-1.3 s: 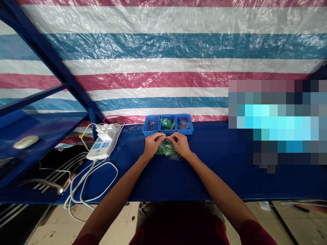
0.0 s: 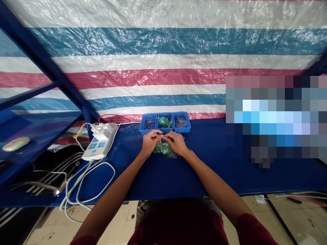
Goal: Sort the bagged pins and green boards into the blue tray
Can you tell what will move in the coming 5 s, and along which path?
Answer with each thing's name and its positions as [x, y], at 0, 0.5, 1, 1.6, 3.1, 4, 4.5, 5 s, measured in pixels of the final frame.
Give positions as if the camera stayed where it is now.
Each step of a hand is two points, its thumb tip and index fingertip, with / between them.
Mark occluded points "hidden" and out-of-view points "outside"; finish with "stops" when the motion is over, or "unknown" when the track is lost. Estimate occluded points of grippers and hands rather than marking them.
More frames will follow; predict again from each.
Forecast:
small clear bag of pins: [162, 135] [149, 119] hidden hidden hidden hidden hidden hidden
left hand: [163, 135]/[162, 134] [147, 122]/[148, 121] [162, 142]/[162, 139] [157, 132]/[159, 133] [163, 134]/[162, 135] [163, 133]/[160, 129] [164, 134]/[162, 135] [159, 130]/[161, 134]
right hand: [164, 137]/[163, 139] [169, 133]/[168, 139] [168, 133]/[169, 138] [167, 134]/[166, 131] [170, 133]/[165, 130] [170, 134]/[165, 128] [167, 134]/[166, 136] [168, 133]/[167, 135]

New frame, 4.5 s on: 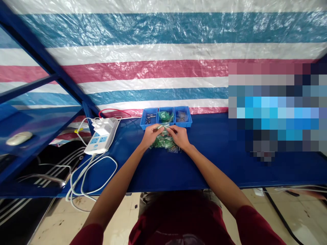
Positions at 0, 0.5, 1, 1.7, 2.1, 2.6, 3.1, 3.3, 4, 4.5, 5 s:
bagged green board: [165, 129] [164, 125] [162, 123] [166, 116] stops
left hand: [165, 128]/[163, 130] [159, 125]/[162, 129] [159, 123]/[157, 123] [168, 121]/[168, 122] [163, 126]/[164, 123] [163, 133]/[163, 131] [165, 129]/[166, 129] [162, 129]/[163, 127] [164, 131]/[164, 132] stops
right hand: [168, 128]/[166, 131] [168, 128]/[168, 130] [170, 130]/[167, 120] [171, 129]/[167, 127] [173, 128]/[168, 127] [174, 132]/[174, 132] [173, 133]/[173, 135] [172, 130]/[172, 132] [167, 130]/[165, 132] stops

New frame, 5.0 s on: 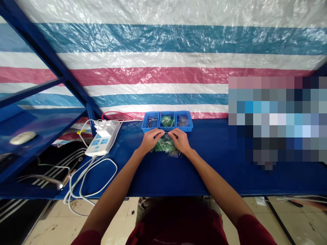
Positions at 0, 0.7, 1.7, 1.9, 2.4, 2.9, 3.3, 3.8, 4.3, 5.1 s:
small clear bag of pins: [167, 134] [167, 135] [168, 134] [166, 135] [168, 135] [166, 135] [168, 135] [167, 134] [168, 135] [154, 119]
left hand: [164, 134]/[164, 134] [165, 134]/[165, 135] [162, 133]/[166, 132] [161, 132]/[166, 130] [166, 133]/[165, 131] [162, 129]/[160, 131] [165, 133]/[166, 128] [166, 134]/[166, 131] [166, 134]/[165, 136] [153, 121]/[153, 118]
right hand: [169, 133]/[168, 136] [168, 134]/[168, 139] [171, 131]/[171, 139] [169, 132]/[168, 136] [170, 132]/[169, 137] [169, 132]/[173, 141] [170, 131]/[169, 135] stops

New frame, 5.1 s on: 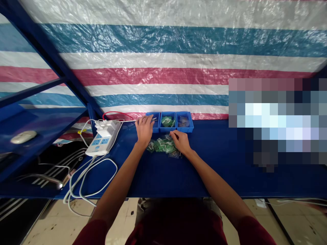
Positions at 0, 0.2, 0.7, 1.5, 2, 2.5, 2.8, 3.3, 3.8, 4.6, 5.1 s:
small clear bag of pins: hidden hidden [168, 137] [168, 136] [168, 135] [167, 136] [167, 135] [164, 130] [151, 120] hidden hidden
left hand: [154, 122]/[154, 118] [162, 132]/[162, 133] [167, 139]/[164, 141] [167, 134]/[164, 136] [165, 132]/[164, 135] [166, 133]/[164, 132] [166, 133]/[165, 132] [164, 130]/[165, 129] [148, 120]/[150, 117] [164, 137]/[163, 139] [164, 134]/[163, 137]
right hand: [171, 133]/[170, 138] [170, 133]/[170, 138] [170, 134]/[170, 138] [169, 134]/[170, 141] [172, 131]/[173, 140] [167, 136]/[166, 139] [169, 134]/[169, 139] [169, 133]/[171, 140] [169, 133]/[171, 141] [168, 141]/[168, 142] [169, 134]/[167, 136]

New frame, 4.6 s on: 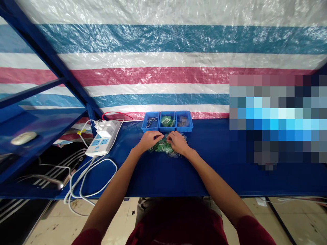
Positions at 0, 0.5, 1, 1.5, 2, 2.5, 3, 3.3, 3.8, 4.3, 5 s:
left hand: [163, 137]/[163, 138] [163, 134]/[162, 137] [164, 131]/[164, 132] [163, 131]/[165, 130] [165, 133]/[164, 131] [163, 130]/[162, 131] [165, 133]/[163, 133] [164, 132]/[162, 131] [166, 134]/[165, 133] stops
right hand: [168, 140]/[168, 142] [169, 134]/[166, 136] [168, 133]/[168, 139] [172, 130]/[171, 136] [166, 135]/[165, 138] [168, 133]/[170, 141] [171, 132]/[170, 137] [167, 135]/[166, 136] [169, 133]/[168, 137] stops

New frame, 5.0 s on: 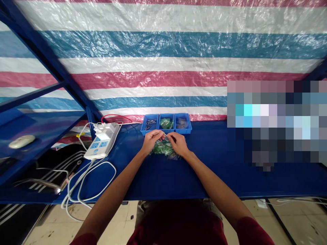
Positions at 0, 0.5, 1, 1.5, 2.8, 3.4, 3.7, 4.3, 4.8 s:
small clear bag of pins: [166, 135] [163, 134] [152, 124] hidden hidden hidden hidden hidden hidden
bagged green board: hidden hidden hidden [163, 142] [164, 137] [165, 137] [164, 134] [166, 136] [166, 136]
left hand: [163, 133]/[164, 135] [160, 131]/[162, 133] [154, 128]/[153, 124] [162, 149]/[162, 142] [165, 138]/[165, 136] [163, 133]/[161, 131] [158, 130]/[161, 138] [165, 136]/[163, 134] [166, 137]/[164, 137]
right hand: [168, 136]/[166, 139] [169, 136]/[167, 140] [169, 136]/[168, 141] [168, 137]/[167, 140] [169, 135]/[168, 138] [170, 138]/[164, 133] [168, 136]/[167, 136] [172, 137]/[164, 133] [167, 137]/[167, 133]

